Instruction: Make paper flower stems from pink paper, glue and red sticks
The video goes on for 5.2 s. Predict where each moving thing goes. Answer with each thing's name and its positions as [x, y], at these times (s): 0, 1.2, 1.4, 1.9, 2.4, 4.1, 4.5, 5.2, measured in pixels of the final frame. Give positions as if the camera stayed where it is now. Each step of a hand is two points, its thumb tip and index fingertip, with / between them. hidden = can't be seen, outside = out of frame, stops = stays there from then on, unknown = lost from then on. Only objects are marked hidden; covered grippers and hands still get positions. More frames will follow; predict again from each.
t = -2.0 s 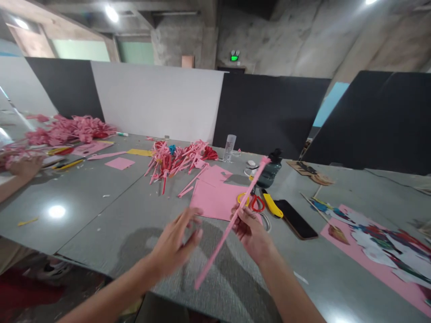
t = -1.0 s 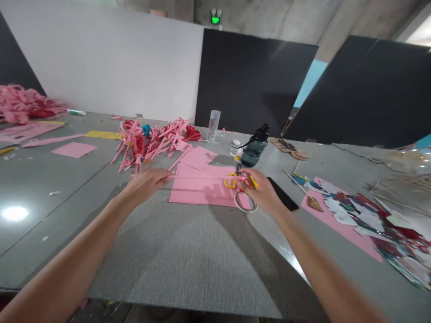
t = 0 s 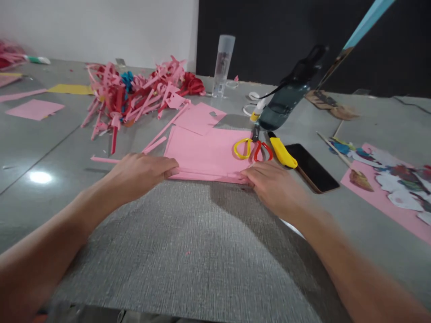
left hand: [169, 171]/[167, 174] [177, 179]/[174, 180] [177, 179]/[175, 179] [179, 180]/[177, 179] [180, 180]/[174, 183] [167, 164]/[161, 169] stops
right hand: [252, 177]/[242, 179] [244, 182]/[240, 188] [244, 184]/[238, 188] [243, 185]/[237, 190] [239, 185]/[237, 190] [253, 172]/[254, 167] [273, 172]/[250, 177] [272, 183]/[263, 175]

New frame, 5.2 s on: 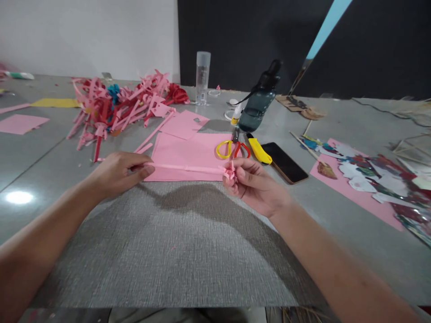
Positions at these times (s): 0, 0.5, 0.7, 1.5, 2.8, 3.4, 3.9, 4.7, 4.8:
long rolled pink paper stem: [165, 166] [167, 166] [160, 162] [160, 175] [152, 171] [86, 178] [64, 187] [134, 164] [134, 165]
left hand: [152, 168]/[147, 173] [151, 167]/[139, 175] [149, 163]/[138, 171] [162, 177]/[152, 183] [156, 172]/[136, 178] [70, 174]/[56, 184] [65, 188]/[54, 195] [161, 168]/[153, 171] [161, 167]/[153, 170]
right hand: [236, 172]/[232, 167] [234, 180]/[232, 171] [230, 169]/[229, 162] [220, 184]/[220, 188] [229, 181]/[228, 184] [221, 178]/[220, 186] [186, 180]/[202, 195] [212, 158]/[226, 175] [213, 157]/[227, 174]

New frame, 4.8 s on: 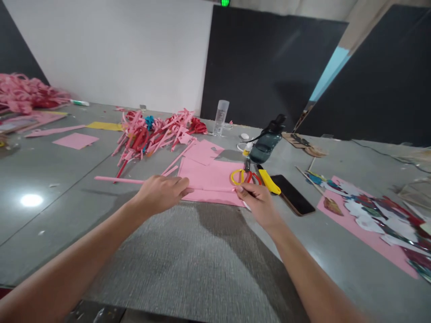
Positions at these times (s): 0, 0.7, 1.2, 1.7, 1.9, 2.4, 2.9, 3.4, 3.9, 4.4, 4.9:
long rolled pink paper stem: [170, 186] [160, 180] [156, 181] [153, 181] [160, 183] [156, 177] [159, 179] [167, 173] [187, 150] [191, 156] [185, 163]
left hand: [189, 189]/[179, 191] [183, 184]/[179, 184] [192, 196]/[189, 193] [195, 200]/[192, 197] [196, 203]/[192, 202] [191, 202]/[192, 203] [192, 203]/[193, 202] [191, 198]/[192, 190] [212, 213]/[205, 214] stops
right hand: [234, 186]/[244, 201] [214, 211]/[209, 212] [218, 203]/[211, 198] [215, 207]/[214, 217] [217, 214]/[217, 225] [222, 222]/[216, 228] [219, 220]/[221, 229] [219, 214]/[221, 221] [209, 207]/[208, 214] [208, 207]/[208, 215] [210, 204]/[210, 219]

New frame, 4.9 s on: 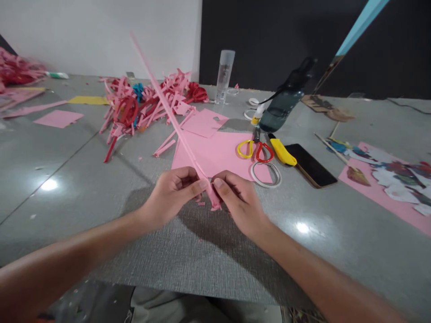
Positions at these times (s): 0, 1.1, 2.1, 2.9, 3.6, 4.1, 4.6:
long rolled pink paper stem: [178, 128] [188, 116] [195, 137] [255, 156] [275, 177] [274, 176] [301, 172]
left hand: [213, 188]/[206, 188] [212, 186]/[207, 190] [217, 195]/[208, 200] [198, 199]/[200, 196] [209, 199]/[199, 205] [214, 200]/[205, 198] [200, 179]/[195, 191]
right hand: [213, 179]/[214, 196] [214, 191]/[214, 201] [209, 182]/[211, 197] [289, 136]/[275, 147] [293, 150]/[299, 173] [293, 155]/[308, 169] [357, 149]/[367, 168]

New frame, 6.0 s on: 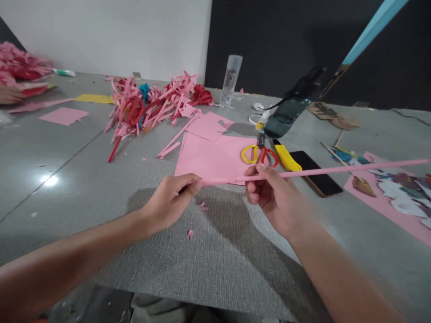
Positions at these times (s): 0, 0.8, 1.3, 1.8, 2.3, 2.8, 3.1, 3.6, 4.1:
long rolled pink paper stem: [306, 172] [300, 183] [295, 169] [327, 166] [302, 164] [313, 164] [315, 163] [308, 154] [323, 153]
left hand: [202, 182]/[197, 197] [199, 177]/[188, 192] [205, 194]/[213, 188] [205, 192]/[211, 192] [210, 194]/[212, 195] [210, 193]/[210, 196] [211, 195]/[212, 200] [204, 206]/[217, 210] [204, 204]/[208, 213]
right hand: [257, 163]/[248, 174] [241, 175]/[244, 180] [230, 178]/[234, 184] [233, 182]/[231, 186] [234, 177]/[232, 185] [235, 177]/[233, 188] [238, 177]/[235, 188] [243, 173]/[240, 183] [238, 179]/[236, 190]

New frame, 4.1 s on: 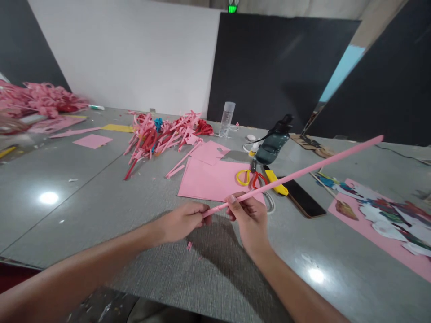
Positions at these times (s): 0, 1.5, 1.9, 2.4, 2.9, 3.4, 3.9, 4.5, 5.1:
long rolled pink paper stem: [286, 179] [265, 202] [270, 201] [290, 192] [299, 198] [277, 200] [274, 201] [277, 200] [277, 204]
left hand: [202, 218]/[205, 226] [193, 204]/[200, 195] [194, 201]/[202, 192] [214, 211]/[212, 223] [215, 214]/[210, 235] [208, 212]/[202, 217] [208, 210]/[206, 206] [207, 208]/[212, 197] [201, 200]/[204, 201]
right hand: [228, 196]/[227, 205] [278, 186]/[281, 203] [278, 187]/[288, 200] [302, 167]/[300, 197] [327, 169]/[321, 200] [299, 178]/[303, 199] [295, 183]/[299, 200] [295, 183]/[297, 202] [285, 181]/[286, 207]

